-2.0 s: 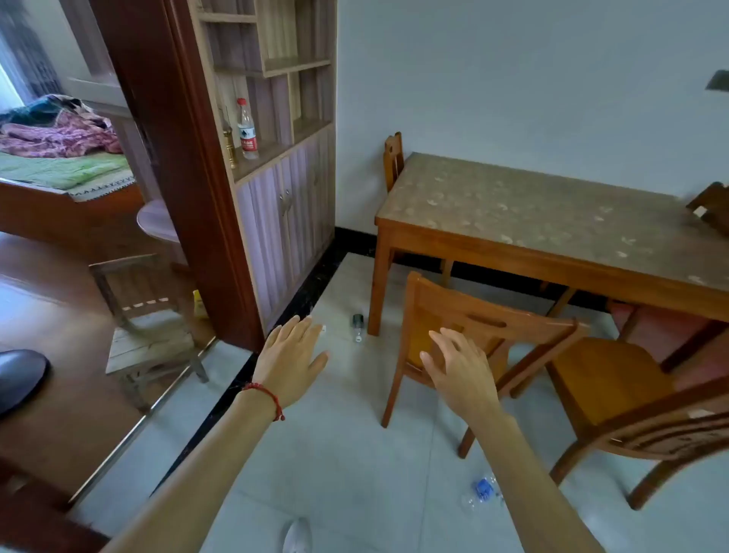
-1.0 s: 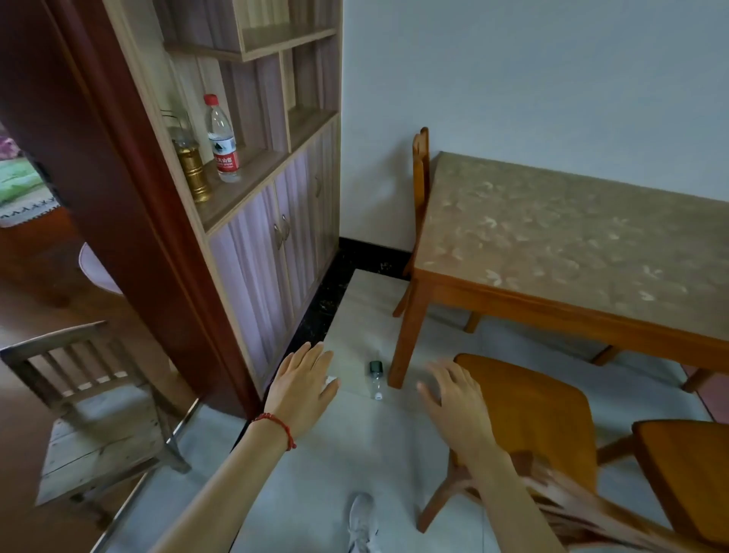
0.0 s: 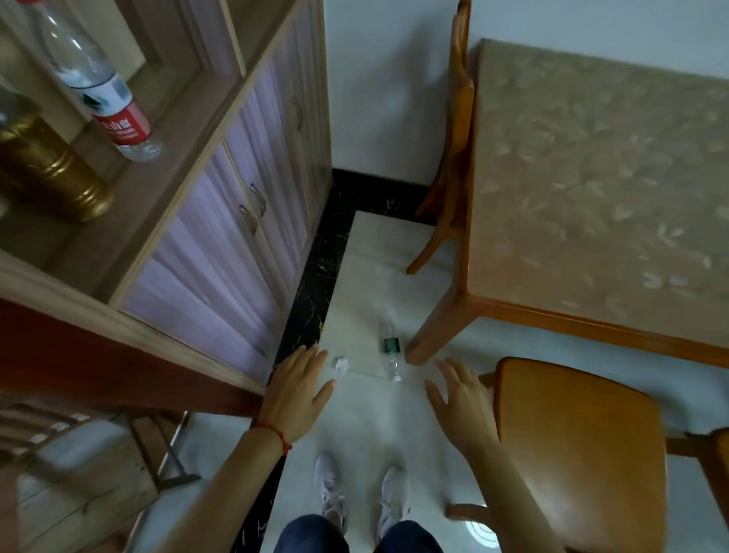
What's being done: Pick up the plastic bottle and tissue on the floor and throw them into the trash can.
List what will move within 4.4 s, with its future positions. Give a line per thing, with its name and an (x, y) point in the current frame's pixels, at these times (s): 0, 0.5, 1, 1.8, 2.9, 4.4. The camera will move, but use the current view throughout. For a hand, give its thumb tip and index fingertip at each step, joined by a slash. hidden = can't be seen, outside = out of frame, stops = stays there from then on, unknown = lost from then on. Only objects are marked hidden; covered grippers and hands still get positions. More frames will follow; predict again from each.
clear plastic bottle with green label: (392, 350) (392, 350) (392, 350) (392, 350) (391, 347) (390, 326)
crumpled white tissue: (341, 365) (341, 365) (341, 365) (342, 362) (351, 367) (323, 342)
left hand: (334, 379)/(323, 356) (346, 353)/(336, 343) (342, 359)/(335, 349) (347, 367)/(341, 359) (349, 366)/(345, 359) (318, 340)/(310, 332)
right hand: (427, 381)/(436, 362) (414, 358)/(419, 344) (399, 360)/(403, 354) (390, 359)/(393, 352) (384, 357)/(395, 351) (391, 339)/(391, 333)

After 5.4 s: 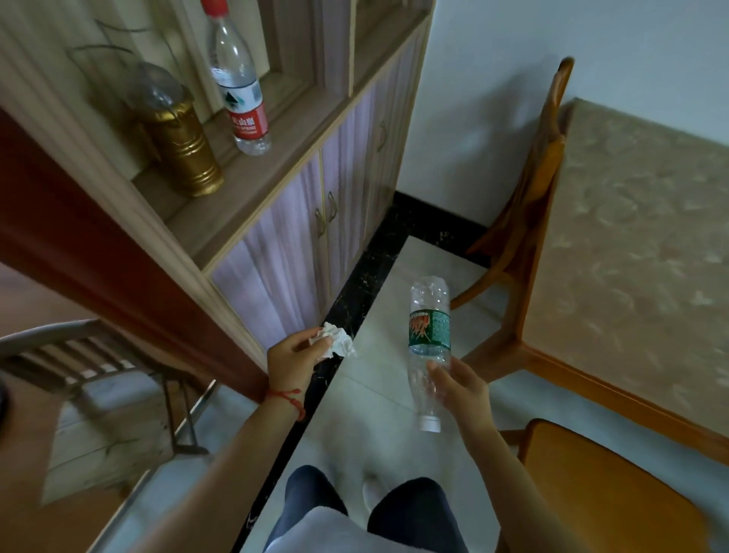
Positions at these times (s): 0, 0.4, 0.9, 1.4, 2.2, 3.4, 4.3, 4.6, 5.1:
clear plastic bottle with green label: (429, 344) (383, 358) (271, 434) outside outside outside outside outside outside
crumpled white tissue: (336, 341) (296, 395) (177, 543) outside outside hidden hidden outside outside
left hand: (328, 339)/(321, 328) (286, 397)/(275, 391) (161, 551)/(153, 547) outside outside unknown
right hand: (431, 365)/(433, 355) (383, 379)/(389, 365) (273, 469)/(275, 454) outside outside unknown

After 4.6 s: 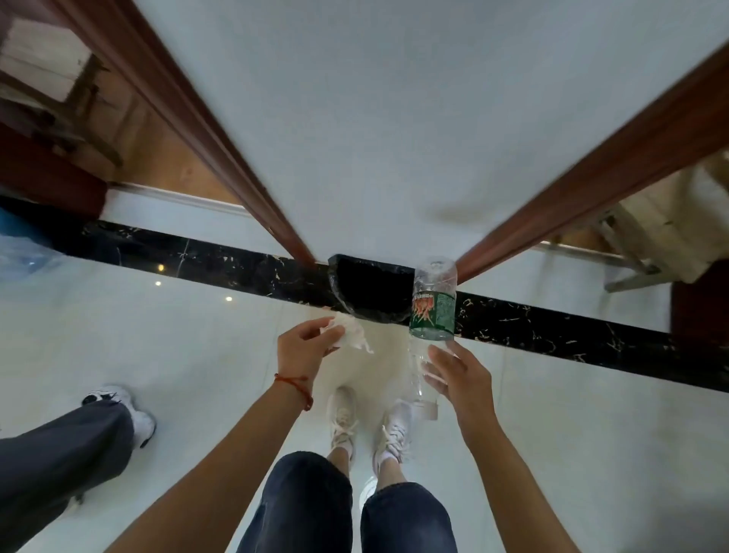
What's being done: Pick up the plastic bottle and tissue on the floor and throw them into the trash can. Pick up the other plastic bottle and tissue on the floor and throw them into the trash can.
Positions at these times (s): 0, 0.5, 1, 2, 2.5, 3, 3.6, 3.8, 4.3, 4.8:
clear plastic bottle with green label: (432, 328) (437, 338) (439, 333) (381, 292) (358, 292) (358, 292) (358, 292) (358, 292) (358, 292) hidden
crumpled white tissue: (351, 333) (362, 308) (374, 294) hidden hidden hidden hidden hidden hidden hidden
left hand: (341, 327)/(337, 318) (356, 306)/(351, 301) (356, 290)/(353, 288) (335, 333)/(330, 323) (339, 338)/(335, 323) (352, 374)/(345, 355) (460, 480)/(440, 437) (523, 528)/(502, 471) outside outside
right hand: (420, 343)/(434, 338) (430, 349)/(440, 343) (431, 342)/(438, 340) (403, 306)/(398, 320) (401, 336)/(411, 331) (425, 393)/(448, 371) (525, 537)/(556, 513) outside outside outside

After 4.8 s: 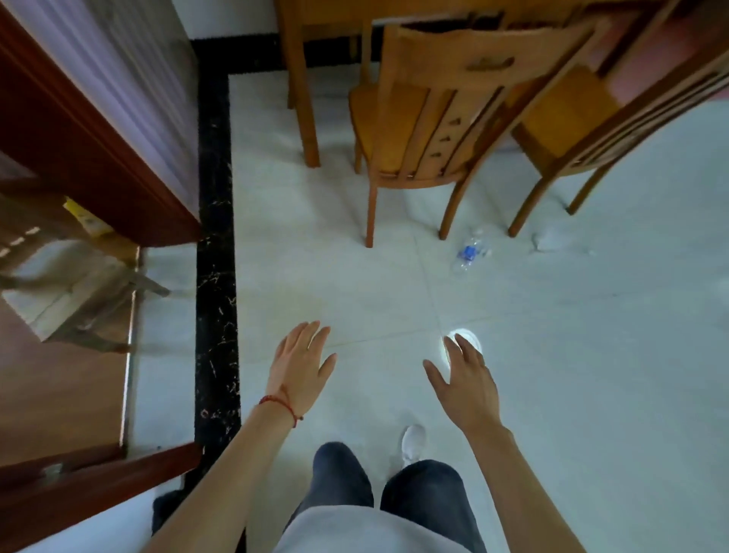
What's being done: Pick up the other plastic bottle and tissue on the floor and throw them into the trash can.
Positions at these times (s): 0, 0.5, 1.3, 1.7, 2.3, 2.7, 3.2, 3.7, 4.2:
left hand: (334, 347)/(325, 318) (471, 318)/(455, 291) (592, 220)/(576, 198) (607, 174)/(590, 157) (582, 189)/(565, 176) (534, 207)/(519, 203) (495, 236)/(484, 234) (474, 247)/(465, 240) (476, 251)/(467, 253)
right hand: (428, 358)/(448, 335) (562, 364)/(580, 343) (669, 254)/(677, 245) (692, 187)/(684, 191) (635, 199)/(635, 192) (581, 207)/(578, 207) (531, 237)/(530, 233) (506, 246)/(505, 240) (503, 252)/(503, 244)

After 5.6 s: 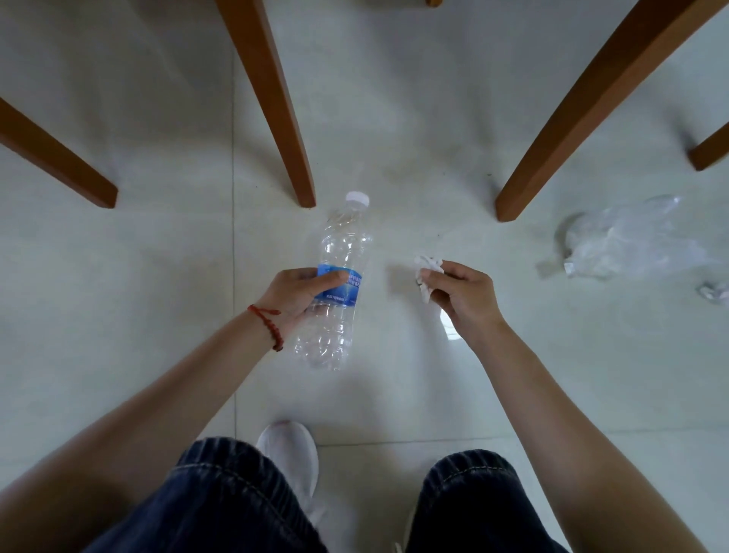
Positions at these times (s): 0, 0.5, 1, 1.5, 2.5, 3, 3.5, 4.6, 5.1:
clear plastic bottle with blue label: (338, 283) (326, 331) hidden hidden hidden hidden hidden hidden hidden
small crumpled white tissue with dark marks: (429, 275) (515, 329) hidden hidden hidden hidden hidden hidden hidden
left hand: (346, 278)/(347, 281) (341, 316)/(341, 321) unknown
right hand: (420, 278)/(421, 274) (488, 325)/(493, 319) unknown

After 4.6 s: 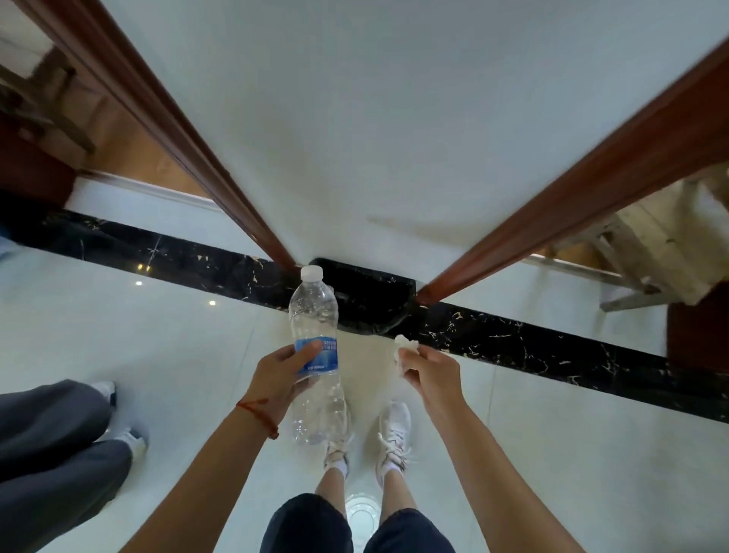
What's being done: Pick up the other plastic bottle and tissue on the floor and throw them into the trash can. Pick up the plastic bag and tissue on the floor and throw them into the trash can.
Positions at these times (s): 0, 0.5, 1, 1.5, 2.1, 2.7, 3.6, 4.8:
clear plastic bottle with blue label: (317, 356) (319, 344) (329, 337) (371, 314) (361, 304) (361, 304) (361, 304) hidden
small crumpled white tissue with dark marks: (404, 350) (394, 307) hidden hidden hidden hidden hidden hidden
left hand: (318, 344)/(323, 349) (321, 330)/(325, 335) (330, 319)/(333, 326) (355, 301)/(354, 320) (344, 310)/(332, 303) (342, 335)/(317, 299) (365, 383)/(352, 326) outside
right hand: (396, 359)/(400, 360) (387, 311)/(386, 306) (403, 310)/(405, 309) (421, 316)/(420, 314) (419, 317)/(417, 316) (419, 352)/(434, 319) (491, 500)/(522, 467) outside

